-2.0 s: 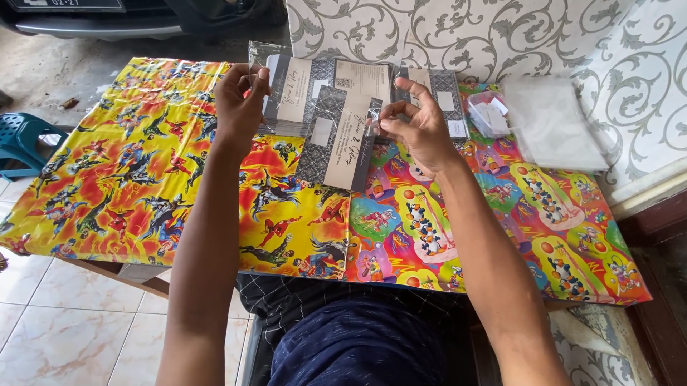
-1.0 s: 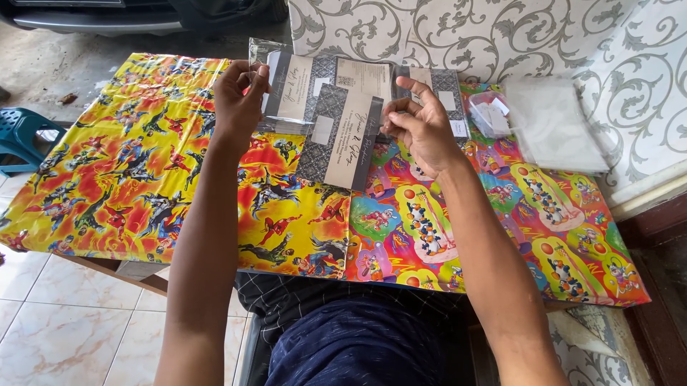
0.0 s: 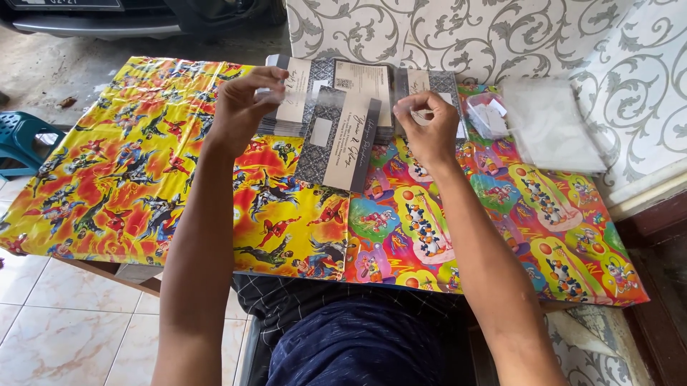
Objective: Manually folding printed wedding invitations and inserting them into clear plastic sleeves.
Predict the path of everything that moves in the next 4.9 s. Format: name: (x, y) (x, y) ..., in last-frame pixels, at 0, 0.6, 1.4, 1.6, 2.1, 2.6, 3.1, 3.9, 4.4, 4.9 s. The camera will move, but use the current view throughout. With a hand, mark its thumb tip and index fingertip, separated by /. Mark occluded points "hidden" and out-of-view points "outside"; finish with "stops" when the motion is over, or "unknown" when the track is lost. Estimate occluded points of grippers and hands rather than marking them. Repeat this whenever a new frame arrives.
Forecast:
clear plastic sleeve: (335, 96) (315, 119) (312, 148) (312, 149) (296, 152) (291, 148) (288, 145) stops
left hand: (284, 98)/(281, 92) (223, 93)/(231, 69) (350, 121)/(337, 100) (344, 123)/(331, 96) (332, 123)/(339, 121) (313, 108)/(323, 99) (319, 98)/(310, 91) (298, 91)/(312, 85) (294, 89)/(311, 83) (322, 106)/(327, 99)
right hand: (396, 106)/(401, 108) (382, 117)/(381, 111) (352, 132)/(355, 120) (355, 134)/(357, 122) (353, 135)/(353, 126) (347, 151)/(349, 123) (343, 146)/(345, 130) (346, 142)/(353, 129) (344, 147)/(351, 138) (334, 161)/(328, 134)

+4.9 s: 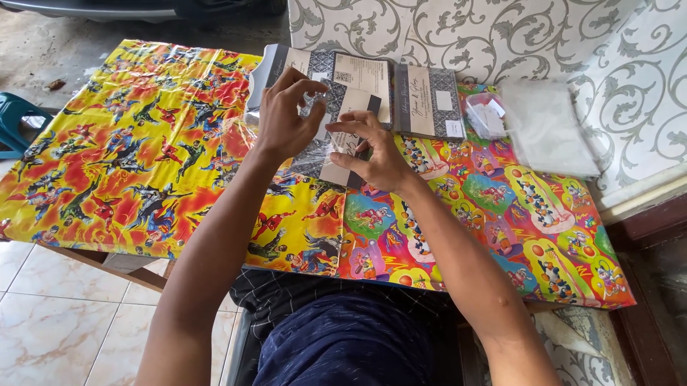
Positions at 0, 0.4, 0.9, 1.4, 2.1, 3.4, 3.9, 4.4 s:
clear plastic sleeve: (281, 137) (280, 140) (282, 145) (285, 142) (287, 143) (290, 151) stops
left hand: (322, 100)/(327, 93) (311, 109)/(326, 94) (313, 111)/(332, 104) (307, 107)/(324, 90) (307, 107)/(323, 86) (316, 120)/(337, 101) (315, 118)/(338, 103) (321, 124)/(337, 106)
right hand: (333, 157)/(328, 129) (338, 137)/(333, 130) (343, 138)/(336, 127) (347, 131)/(345, 109) (357, 121)/(353, 112) (349, 135)/(345, 120) (338, 144)/(329, 136) (342, 152)/(328, 145)

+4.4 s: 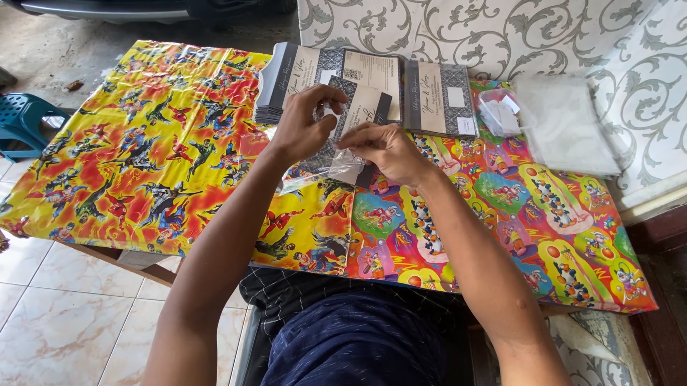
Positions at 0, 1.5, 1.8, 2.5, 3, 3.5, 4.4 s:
clear plastic sleeve: (297, 152) (277, 144) (275, 143) (271, 133) (272, 138) (275, 145) (286, 135)
folded grey and beige wedding invitation: (346, 131) (406, 75) (405, 85) (380, 111) (378, 121) (379, 129) (391, 121)
left hand: (329, 122)/(345, 104) (308, 101)/(322, 83) (309, 103)/(323, 82) (311, 105)/(319, 86) (315, 108)/(323, 78) (323, 116)/(330, 88) (346, 178)/(337, 70)
right hand: (350, 150)/(336, 143) (459, 74)/(466, 67) (453, 76)/(462, 70) (423, 88)/(427, 81) (416, 95)/(416, 86) (413, 101)/(411, 92) (429, 97)/(430, 88)

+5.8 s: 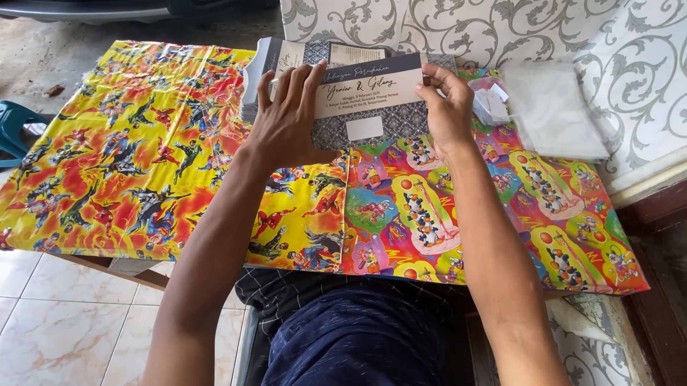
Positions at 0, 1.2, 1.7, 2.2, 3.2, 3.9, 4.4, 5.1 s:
clear plastic sleeve: (274, 131) (285, 134) (291, 134) (290, 135) (303, 136) (298, 140) stops
folded grey and beige wedding invitation: (362, 102) (310, 121) (292, 133) (289, 135) (303, 136) (298, 140) stops
left hand: (340, 157)/(320, 66) (347, 164)/(330, 70) (350, 166)/(338, 72) (351, 166)/(339, 72) (337, 113)/(312, 73) (335, 125)/(323, 114) (335, 124)/(329, 123) (335, 124)/(329, 124)
right hand: (418, 87)/(420, 67) (379, 105)/(377, 94) (365, 116)/(360, 104) (360, 121)/(359, 104) (365, 121)/(365, 100) (509, 96)/(506, 99) (490, 100)/(503, 101) (491, 101)/(498, 109)

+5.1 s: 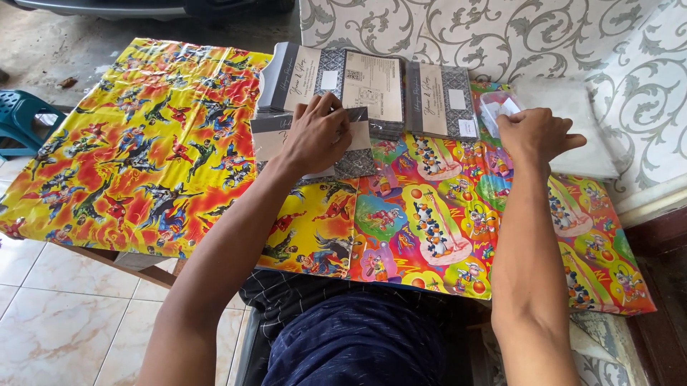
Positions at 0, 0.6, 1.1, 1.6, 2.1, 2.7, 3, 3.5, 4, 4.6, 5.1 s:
clear plastic sleeve: (313, 148) (313, 146) (314, 147) (313, 144) (312, 140) (314, 139) (318, 137) (319, 138) (320, 139) (320, 143) (358, 187)
folded grey and beige wedding invitation: (313, 148) (313, 146) (314, 147) (313, 144) (312, 140) (314, 139) (318, 137) (319, 138) (320, 139) (319, 143) (358, 188)
small white name label: (510, 107) (511, 107) (515, 104) (497, 88) (398, 104) (374, 130) (376, 131) (365, 143) (354, 152) (353, 148) (383, 189)
left hand: (349, 130)/(342, 130) (349, 131)/(343, 131) (350, 132)/(344, 130) (347, 127)/(342, 127) (347, 116)/(341, 118) (352, 118)/(348, 116) (354, 117)/(352, 115) (358, 115)/(355, 114) (359, 113)/(355, 112) (353, 109)/(346, 108) (345, 130)/(331, 102)
right hand: (503, 115)/(509, 123) (527, 111)/(522, 114) (526, 105)/(527, 100) (504, 87)/(509, 66) (404, 106)/(411, 88) (377, 128)/(378, 119) (385, 127)/(384, 118) (381, 128)/(378, 118) (369, 133)/(369, 111) (374, 138)/(391, 114) (395, 139)/(394, 132)

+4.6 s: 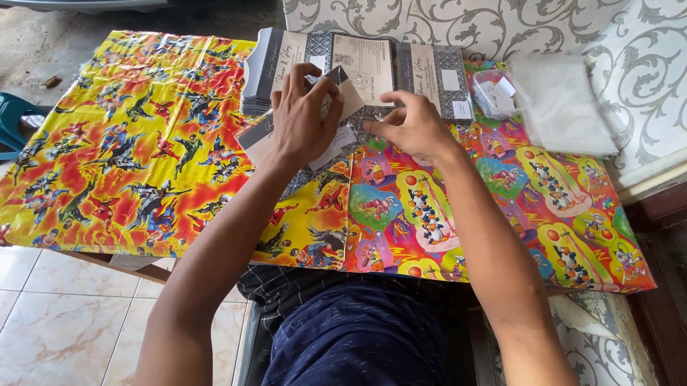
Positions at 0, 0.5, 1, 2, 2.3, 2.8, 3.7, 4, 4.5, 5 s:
clear plastic sleeve: (308, 133) (350, 177) (343, 184) (369, 181) (366, 182) (369, 180) (365, 179) stops
folded grey and beige wedding invitation: (307, 133) (350, 178) (343, 185) (369, 182) (366, 184) (369, 181) (365, 180) stops
small white name label: (342, 137) (376, 178) (369, 184) (388, 175) stops
left hand: (340, 96)/(333, 95) (334, 118)/(317, 90) (335, 135)/(346, 104) (330, 130)/(336, 129) (329, 132)/(335, 131) (328, 134)/(337, 128) (333, 133)/(345, 125) (334, 133)/(342, 131) (337, 134)/(341, 135) (333, 150)/(342, 138)
right hand: (364, 125)/(380, 99) (386, 125)/(385, 118) (374, 130)/(373, 125) (385, 130)/(384, 123) (388, 128)/(386, 125) (385, 130)/(383, 126) (385, 133)/(381, 131) (387, 132)/(382, 134) (390, 130)/(384, 137) (391, 129)/(387, 138)

